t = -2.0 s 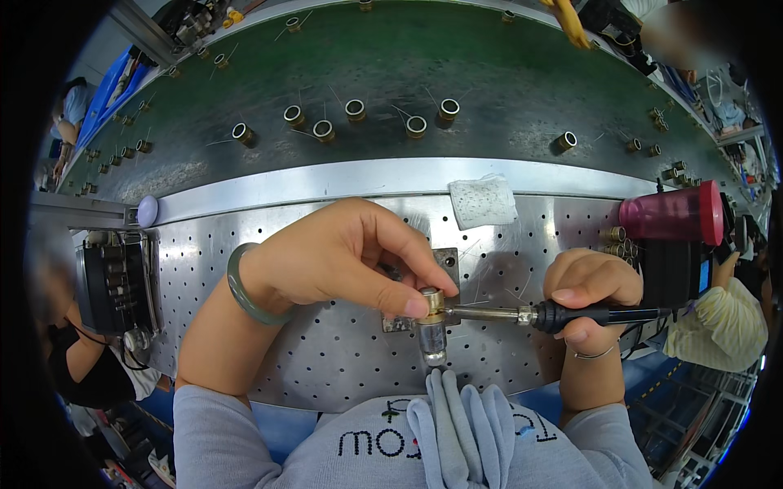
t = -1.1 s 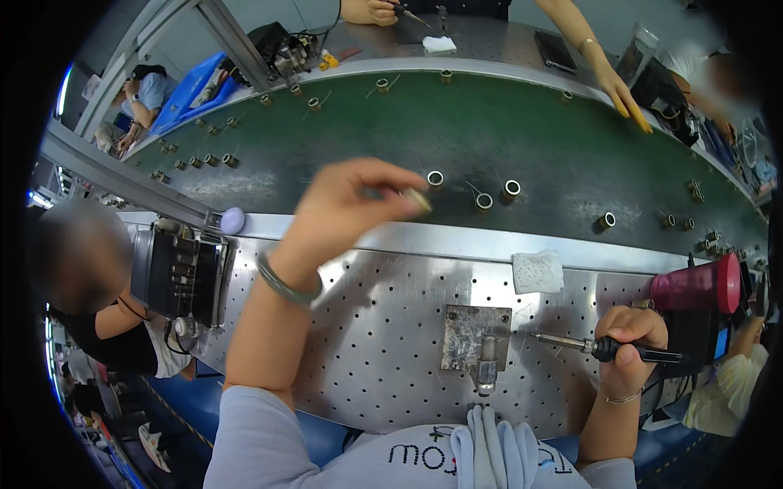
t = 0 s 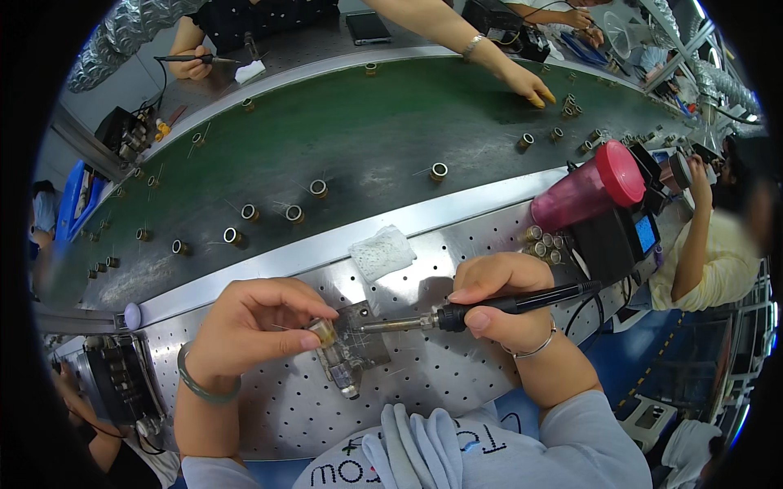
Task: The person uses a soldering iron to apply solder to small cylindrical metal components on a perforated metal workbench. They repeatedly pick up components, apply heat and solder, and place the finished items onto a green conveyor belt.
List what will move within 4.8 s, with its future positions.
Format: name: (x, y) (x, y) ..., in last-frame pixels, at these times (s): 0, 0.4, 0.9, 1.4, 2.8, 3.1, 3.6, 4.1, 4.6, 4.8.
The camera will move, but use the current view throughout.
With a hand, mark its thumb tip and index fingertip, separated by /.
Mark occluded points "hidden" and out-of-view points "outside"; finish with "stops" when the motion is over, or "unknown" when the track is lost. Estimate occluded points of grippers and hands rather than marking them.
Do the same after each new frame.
black-handled soldering iron: (450, 318) (449, 321) (441, 335) (443, 338) (444, 341) (446, 338) (460, 323) (444, 338) (444, 341) (459, 327)
brass cylinder with wire leads: (322, 331) (334, 354) (345, 350) stops
left hand: (316, 344)/(326, 311) (324, 365)/(342, 340) (336, 362)/(356, 337) (335, 360)/(358, 336) (339, 364)/(359, 335) stops
right hand: (461, 322)/(464, 303) (461, 327)/(461, 310) (451, 346)/(449, 318) (453, 354)/(450, 318) (454, 357)/(453, 323) (456, 353)/(452, 319) (470, 330)/(470, 304) (455, 353)/(450, 317) (453, 354)/(453, 324) (469, 336)/(470, 310)

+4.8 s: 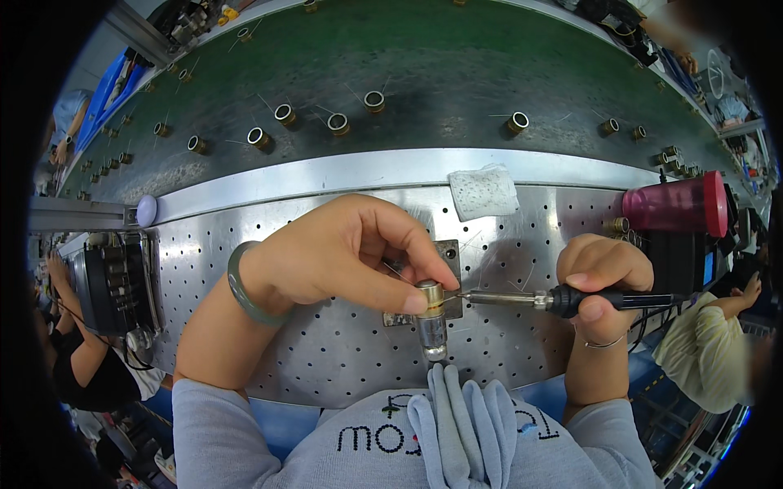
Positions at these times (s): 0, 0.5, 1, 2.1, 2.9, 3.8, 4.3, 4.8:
black-handled soldering iron: (563, 301) (568, 303) (555, 309) (548, 307) (546, 306) (544, 309) (552, 305) (565, 299)
left hand: (418, 314)/(446, 283) (392, 297)/(454, 211) (421, 305)/(447, 279) (420, 308)/(445, 282) stops
right hand: (571, 313)/(580, 285) (580, 316)/(586, 284) (564, 328)/(573, 289) (552, 325)/(564, 287) (553, 325)/(563, 287) (549, 322)/(562, 290) (557, 325)/(568, 286) (577, 311)/(583, 278)

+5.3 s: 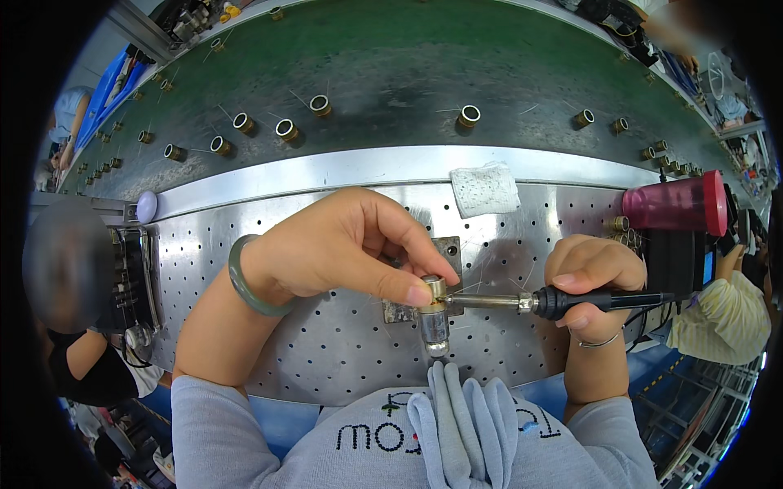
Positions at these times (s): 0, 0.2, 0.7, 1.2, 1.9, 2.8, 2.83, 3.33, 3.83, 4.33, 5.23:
black-handled soldering iron: (549, 303) (556, 297) (577, 283) (574, 282) (557, 295) (548, 300) (547, 300) (549, 302) (553, 302) (550, 302) (552, 295)
brass cylinder with wire leads: (433, 291) (436, 291) (238, 77) (221, 84) (185, 105) stops
brass cylinder with wire leads: (243, 122) (243, 122) (243, 122) (243, 122) (429, 288) stops
left hand: (420, 307)/(448, 276) (419, 306)/(452, 277) (248, 84)/(244, 66) (234, 132)/(232, 112) (412, 305)/(446, 278) (419, 305)/(449, 276) (420, 305)/(450, 275) (420, 304)/(450, 275) (420, 305)/(452, 275) (420, 308)/(453, 275) (419, 298)/(447, 274)
right hand: (555, 321)/(565, 284) (567, 310)/(573, 279) (595, 289)/(595, 264) (593, 290)/(592, 263) (567, 304)/(572, 278) (555, 319)/(564, 283) (554, 319)/(564, 282) (551, 316)/(564, 286) (558, 320)/(570, 284) (555, 314)/(567, 285) (557, 308)/(568, 279)

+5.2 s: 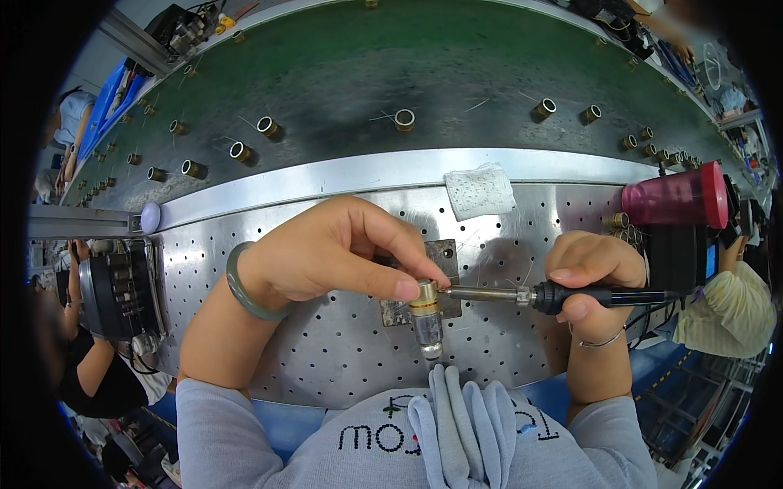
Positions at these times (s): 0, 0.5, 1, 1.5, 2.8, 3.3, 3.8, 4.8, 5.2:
black-handled soldering iron: (548, 297) (544, 301) (544, 302) (544, 303) (563, 285) (566, 289) (560, 302) (562, 298) (549, 296)
brass cylinder with wire leads: (423, 295) (424, 293) (425, 293) (425, 292) (187, 117) (178, 124) stops
brass cylinder with wire leads: (241, 153) (241, 153) (241, 153) (241, 153) (241, 153) (349, 214) (428, 298) stops
left hand: (413, 302)/(442, 278) (418, 306)/(447, 279) (419, 306)/(446, 277) (420, 305)/(448, 277) (209, 119)/(198, 111) (335, 217)/(346, 189) (409, 309)/(444, 284) (407, 297)/(441, 265) (409, 298)/(433, 278)
right hand: (553, 310)/(564, 280) (550, 325)/(560, 283) (548, 320)/(559, 283) (546, 317)/(558, 285) (582, 297)/(581, 268) (583, 298)/(585, 270) (571, 312)/(577, 281) (577, 310)/(579, 280) (558, 311)/(565, 279)

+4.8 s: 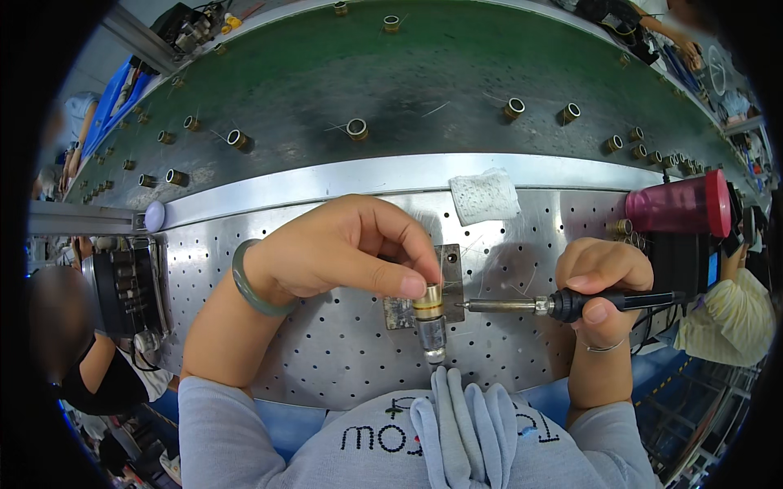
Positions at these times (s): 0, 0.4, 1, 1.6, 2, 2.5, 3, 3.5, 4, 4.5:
black-handled soldering iron: (564, 304) (552, 302) (545, 311) (549, 311) (546, 311) (577, 292) (574, 289) (568, 289) (549, 309) (552, 309)
brass cylinder with wire leads: (427, 301) (427, 299) (428, 298) (430, 297) (431, 297) (322, 123) (196, 115) stops
brass cylinder with wire leads: (237, 139) (237, 139) (237, 139) (237, 139) (237, 139) (237, 139) (237, 139) (414, 267) (433, 301) (430, 300)
left hand: (411, 301)/(445, 269) (413, 302)/(437, 282) (412, 303)/(440, 280) (414, 313)/(442, 283) (416, 313)/(446, 282) (317, 137)/(326, 115) (213, 132)/(207, 117) (398, 277)/(428, 238) (416, 312)/(451, 280) (411, 315)/(446, 284)
right hand: (579, 317)/(582, 286) (560, 317)/(567, 285) (550, 329)/(562, 291) (553, 330)/(565, 293) (551, 327)/(564, 293) (595, 299)/(597, 271) (591, 295)/(592, 270) (586, 297)/(589, 272) (559, 324)/(567, 290) (561, 328)/(570, 290)

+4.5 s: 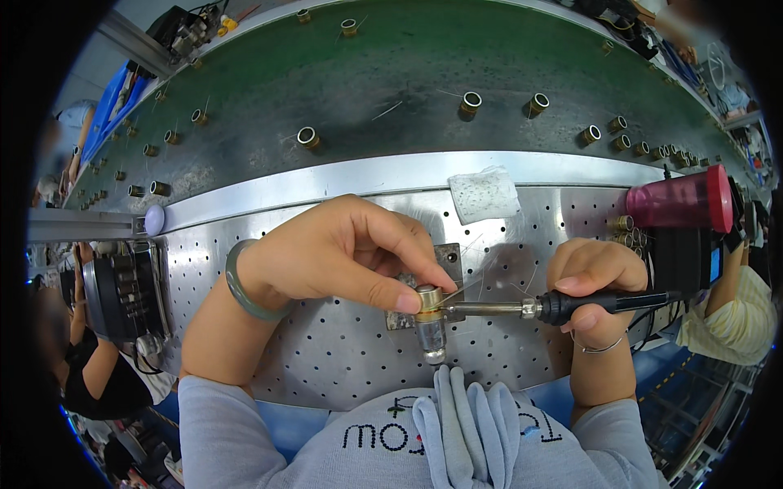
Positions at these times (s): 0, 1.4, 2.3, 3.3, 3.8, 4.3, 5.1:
black-handled soldering iron: (553, 308) (549, 313) (571, 301) (546, 311) stops
left hand: (410, 316)/(446, 284) (418, 318)/(448, 284) (415, 299)/(463, 241) (415, 311)/(449, 283) (418, 309)/(449, 283) (418, 309)/(449, 283) (420, 316)/(454, 280)
right hand: (562, 327)/(571, 289) (554, 333)/(565, 294) (582, 310)/(591, 285) (552, 327)/(562, 287) stops

